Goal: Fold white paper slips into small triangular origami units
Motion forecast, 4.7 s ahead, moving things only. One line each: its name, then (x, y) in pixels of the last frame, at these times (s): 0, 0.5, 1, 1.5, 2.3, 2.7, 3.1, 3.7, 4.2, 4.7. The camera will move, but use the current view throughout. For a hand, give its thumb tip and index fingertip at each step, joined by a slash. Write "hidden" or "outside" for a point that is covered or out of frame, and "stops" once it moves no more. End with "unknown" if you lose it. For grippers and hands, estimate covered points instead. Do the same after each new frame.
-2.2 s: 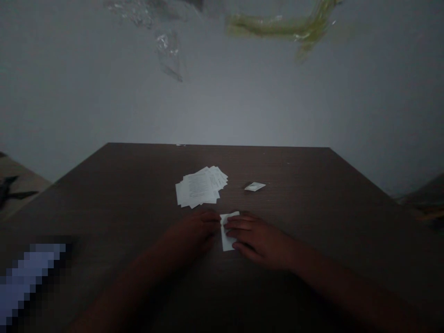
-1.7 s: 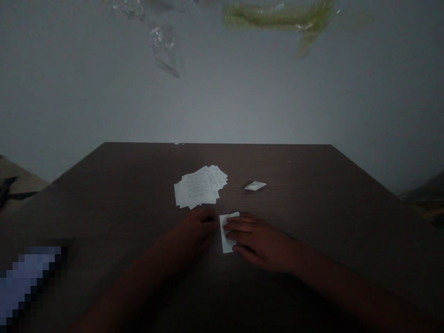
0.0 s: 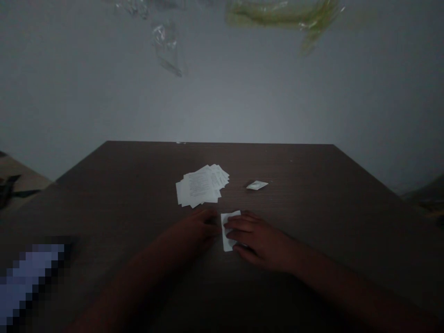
left hand: (212, 237)/(219, 240) (212, 237)/(220, 238) (213, 239)/(221, 237) (213, 234)/(223, 227) (216, 232)/(224, 227) (218, 236)/(223, 227) (218, 236)/(222, 226) (219, 235)/(223, 225) (223, 237)/(227, 223) (222, 237)/(233, 227)
right hand: (233, 247)/(225, 242) (234, 247)/(225, 243) (235, 248)/(225, 243) (234, 248)/(226, 244) (233, 248)/(222, 242) (237, 234)/(233, 240) (238, 217)/(233, 221) (246, 241)/(233, 218) (240, 221)/(238, 222) (240, 216)/(239, 217)

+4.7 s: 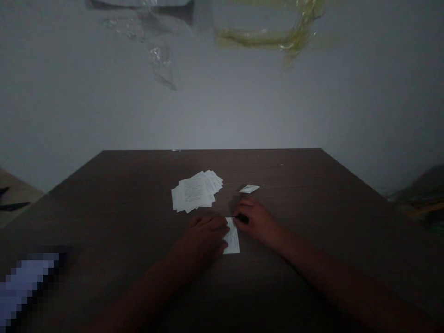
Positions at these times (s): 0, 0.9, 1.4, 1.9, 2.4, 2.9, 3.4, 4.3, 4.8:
left hand: (218, 242)/(228, 232) (219, 251)/(230, 232) (221, 246)/(231, 229) (219, 247)/(230, 229) (220, 247)/(230, 230) (222, 255)/(236, 237) (223, 256)/(236, 236) (224, 254)/(237, 233) (225, 254)/(238, 231)
right hand: (235, 220)/(234, 221) (238, 218)/(241, 215) (241, 229)/(243, 226) (243, 249)/(239, 242) (243, 253)/(240, 246) (244, 244)/(243, 239) (245, 230)/(249, 229) (246, 227)/(248, 226) (245, 222)/(247, 224)

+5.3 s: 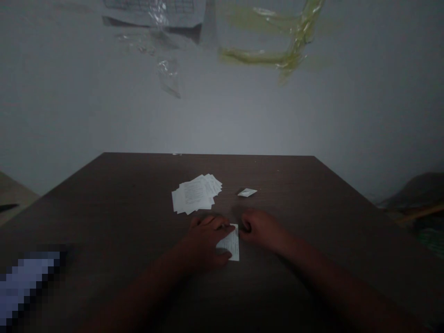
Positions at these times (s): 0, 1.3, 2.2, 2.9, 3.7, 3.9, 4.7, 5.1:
right hand: (243, 234)/(246, 234) (240, 227)/(244, 228) (241, 244)/(244, 242) (244, 258)/(244, 256) (242, 242)/(247, 237) (242, 226)/(247, 224) unknown

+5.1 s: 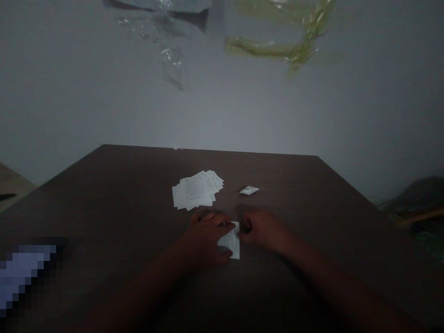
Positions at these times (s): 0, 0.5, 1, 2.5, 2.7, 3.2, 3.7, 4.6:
white paper slip being folded: (231, 240) (229, 236) (228, 233) (225, 226) stops
left hand: (225, 254)/(235, 228) (222, 247)/(233, 228) (223, 248)/(230, 230) (211, 230)/(219, 232) (211, 231)/(219, 235) (206, 232)/(220, 236) (205, 232)/(221, 234) (212, 233)/(219, 231)
right hand: (241, 237)/(247, 233) (240, 218)/(240, 218) (236, 225)/(236, 222) (231, 236)/(223, 234) (229, 241)/(219, 233) (227, 246)/(217, 233) (227, 247)/(218, 233) (229, 241)/(218, 236)

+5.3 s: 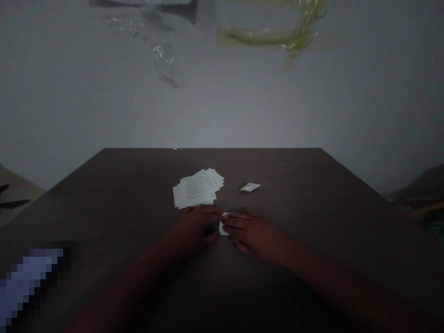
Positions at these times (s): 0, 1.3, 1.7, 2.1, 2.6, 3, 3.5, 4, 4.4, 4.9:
white paper slip being folded: (225, 224) (227, 223) (226, 227) (227, 227) (228, 224) (227, 222) (231, 217) (233, 218) hidden hidden
left hand: (213, 232)/(224, 223) (217, 232)/(225, 224) (217, 236)/(227, 225) (218, 234)/(228, 224) (217, 233)/(227, 223) (225, 233)/(227, 217) (223, 224)/(228, 222) stops
right hand: (230, 239)/(219, 235) (237, 242)/(235, 246) (232, 237)/(231, 241) (234, 231)/(231, 232) (235, 214)/(233, 217) (233, 216)/(230, 217) (230, 220)/(223, 215) (230, 218)/(228, 220) stops

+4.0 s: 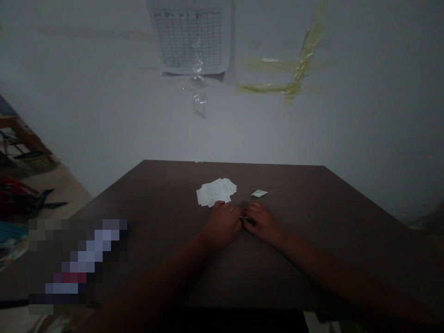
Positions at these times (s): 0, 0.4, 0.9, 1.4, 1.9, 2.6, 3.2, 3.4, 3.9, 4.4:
white paper slip being folded: (244, 218) hidden hidden hidden (240, 213) (240, 210) (241, 210) (241, 210) (242, 209) hidden
left hand: (235, 219)/(239, 219) (236, 219)/(238, 220) (238, 220)/(240, 220) (233, 214)/(235, 214) (233, 214)/(235, 214) (232, 212)/(231, 216) (235, 216)/(236, 218) (236, 218)/(237, 219) (224, 209)/(227, 210) (235, 216)/(236, 221)
right hand: (242, 218)/(240, 221) (241, 218)/(240, 220) (243, 219)/(242, 223) (244, 214)/(240, 217) (245, 213)/(241, 214) (254, 208)/(252, 211) (242, 215)/(240, 218) (240, 216)/(239, 220) (245, 210)/(244, 213) (243, 217)/(240, 218)

